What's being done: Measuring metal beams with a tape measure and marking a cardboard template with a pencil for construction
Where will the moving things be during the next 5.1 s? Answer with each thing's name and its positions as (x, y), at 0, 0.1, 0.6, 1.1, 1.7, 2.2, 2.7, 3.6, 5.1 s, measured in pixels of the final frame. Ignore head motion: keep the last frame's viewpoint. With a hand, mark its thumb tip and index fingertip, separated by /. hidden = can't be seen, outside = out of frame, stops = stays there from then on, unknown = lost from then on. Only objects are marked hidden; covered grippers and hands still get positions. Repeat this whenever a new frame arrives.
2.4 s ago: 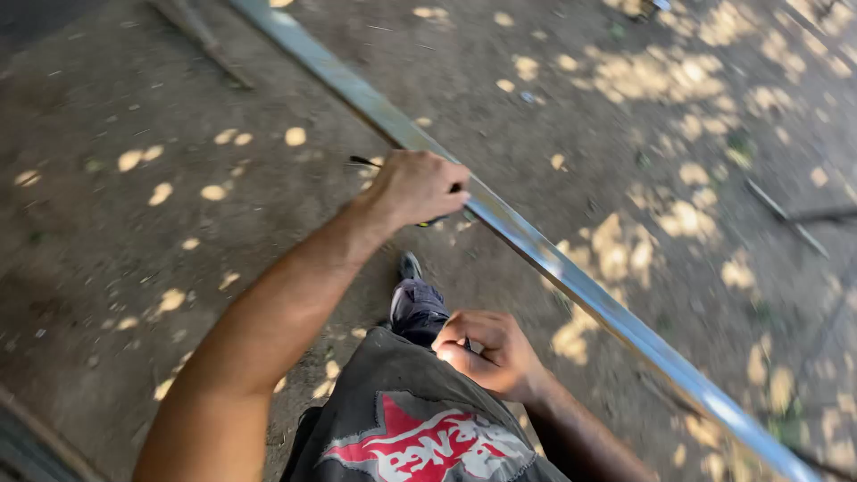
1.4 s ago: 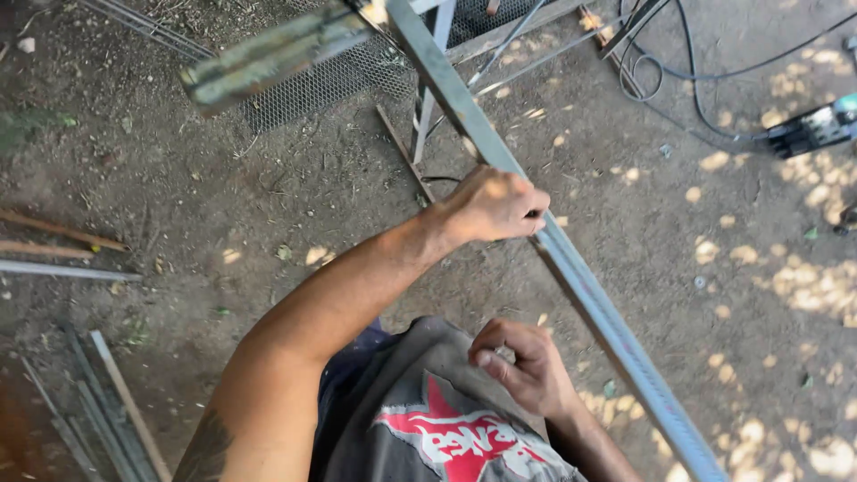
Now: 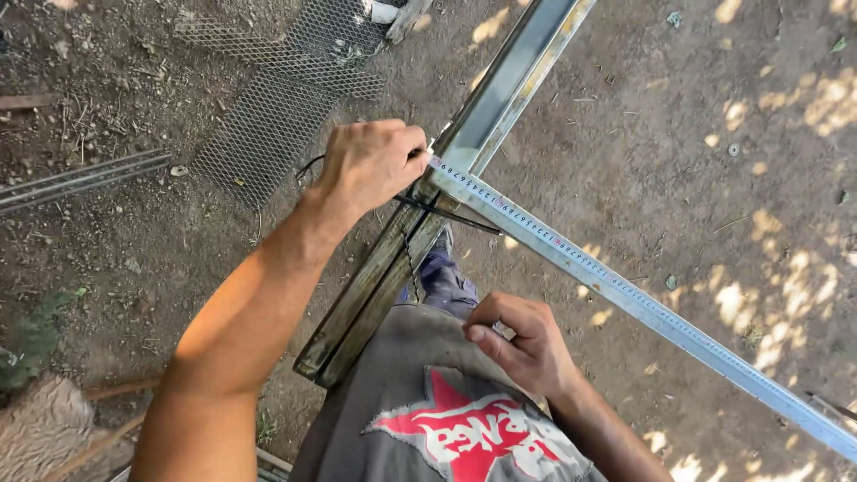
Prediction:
black and yellow tape measure: (412, 157) (411, 158) (412, 155) (413, 153) (422, 234) (432, 391) outside outside outside
left hand: (422, 151)/(416, 160) (423, 152)/(417, 159) (428, 154)/(413, 158) (427, 153)/(417, 151) (449, 215)/(434, 234) (464, 398)/(448, 391) outside outside outside
right hand: (468, 330)/(466, 333) (466, 331)/(466, 335) (482, 340)/(480, 339) (482, 349)/(482, 350) (505, 399)/(502, 392) outside outside outside outside

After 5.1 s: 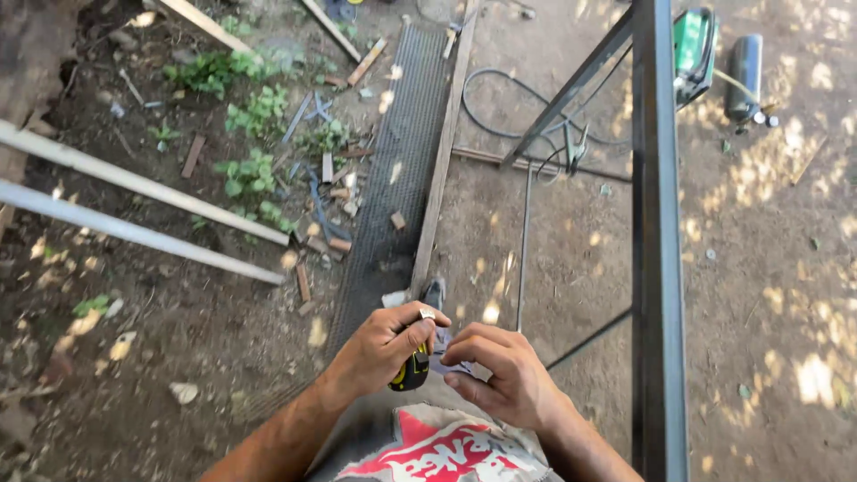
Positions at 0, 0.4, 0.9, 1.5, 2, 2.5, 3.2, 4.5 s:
black and yellow tape measure: (411, 364) (502, 162) outside outside outside outside outside outside
left hand: (431, 322)/(447, 329) (522, 131)/(528, 147) outside outside outside outside outside outside
right hand: (447, 374)/(448, 363) (554, 116)/(545, 125) outside outside outside outside outside outside

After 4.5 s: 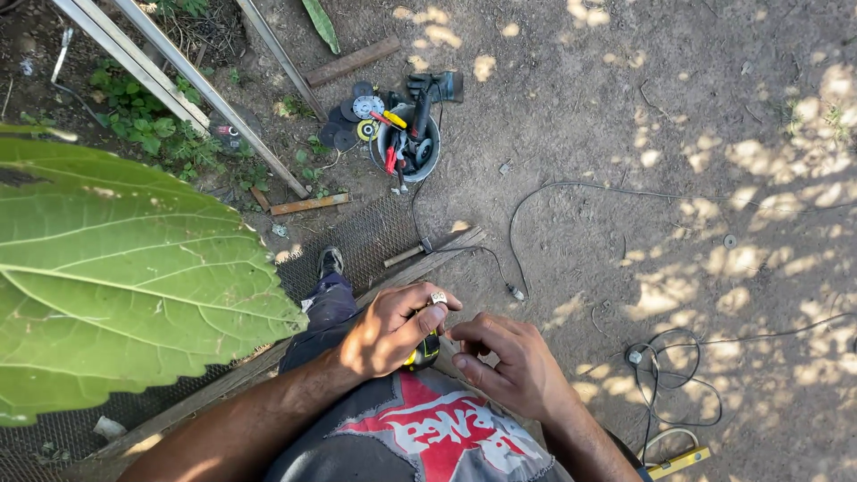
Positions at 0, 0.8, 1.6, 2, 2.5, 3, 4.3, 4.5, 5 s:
black and yellow tape measure: (423, 348) (244, 398) outside outside outside outside outside hidden hidden
left hand: (439, 311)/(457, 309) (223, 358)/(259, 346) outside outside outside outside unknown
right hand: (456, 356)/(451, 342) (285, 421)/(302, 408) outside outside outside outside unknown

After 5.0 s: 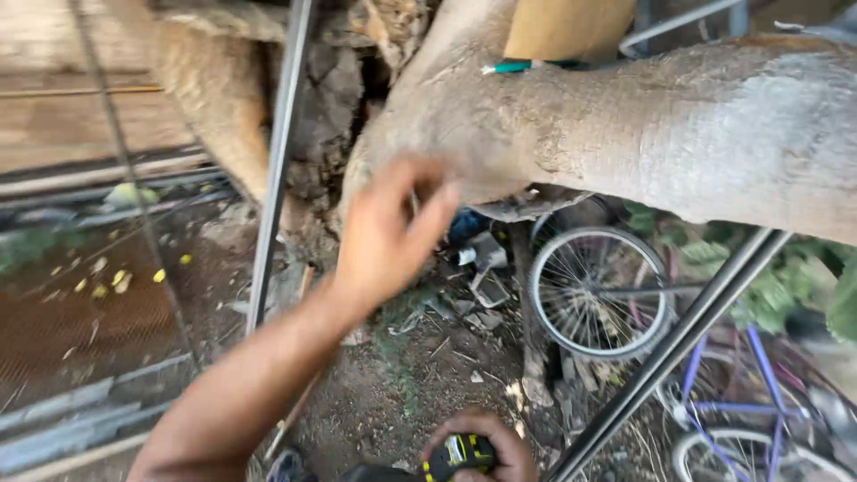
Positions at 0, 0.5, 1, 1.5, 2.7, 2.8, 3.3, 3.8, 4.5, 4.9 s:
black and yellow tape measure: (458, 457) (415, 462) (356, 469) outside hidden hidden hidden hidden hidden hidden
green pencil: (509, 67) (388, 258) (375, 417) outside hidden hidden hidden hidden hidden hidden
torn piece of brown cardboard: (569, 27) (569, 27) (523, 306) outside hidden hidden hidden hidden hidden hidden
left hand: (460, 205)/(456, 184) (364, 265)/(357, 261) (482, 55)/(448, 82) outside unknown

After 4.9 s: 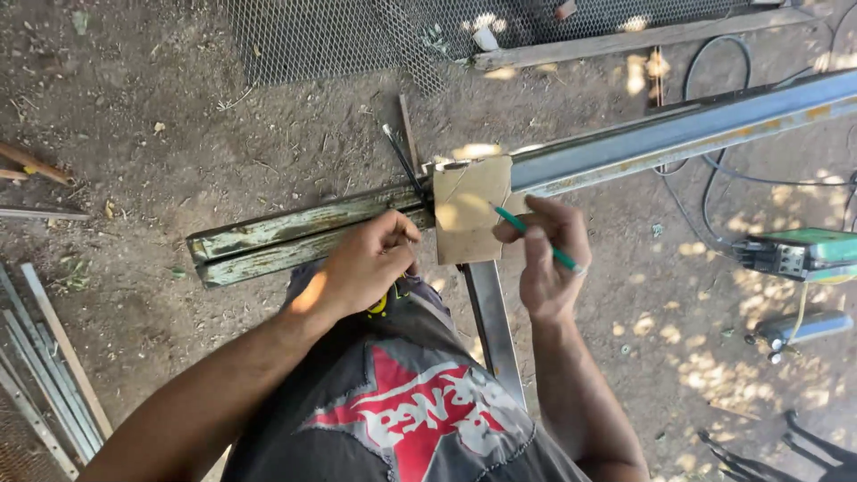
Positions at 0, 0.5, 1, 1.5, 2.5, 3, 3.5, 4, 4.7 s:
black and yellow tape measure: (383, 299) (425, 279) stops
green pencil: (538, 238) (498, 236) (496, 236) (494, 232) (501, 233) (500, 232) (502, 231) (504, 231) (508, 227)
left hand: (409, 257)/(421, 243) (461, 230)/(441, 250) (461, 222)/(447, 249) (460, 217)/(449, 249) (458, 216)/(448, 247) (456, 220)/(450, 250) (456, 217)/(458, 242) (455, 216)/(452, 245) (453, 217)/(449, 250)
right hand: (530, 225)/(521, 214) (478, 221)/(485, 218) (476, 218)/(482, 216) (476, 215)/(481, 212) (479, 214)/(486, 214) (478, 212)/(486, 214) (481, 211)/(487, 214) (483, 212)/(489, 214) (488, 209)/(495, 214)

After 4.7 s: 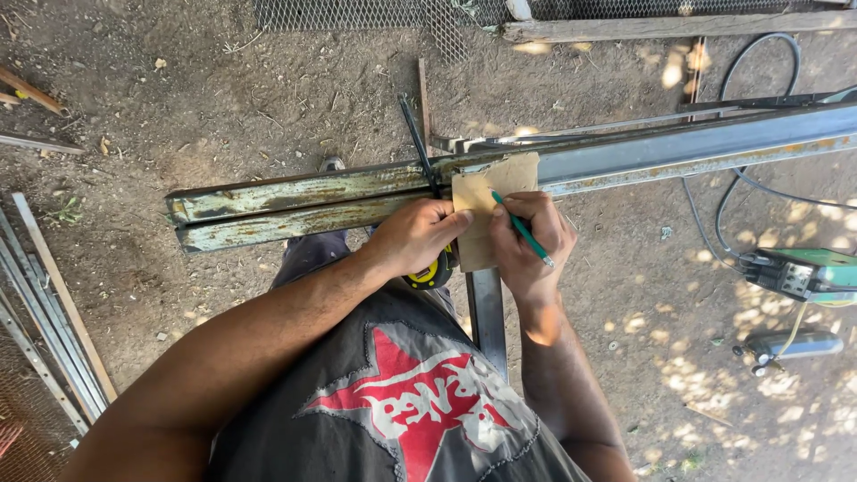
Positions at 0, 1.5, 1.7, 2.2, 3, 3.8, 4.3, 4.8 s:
green pencil: (521, 228) (509, 235) (525, 229) (514, 237) (515, 240) (513, 246) (528, 239) (519, 245)

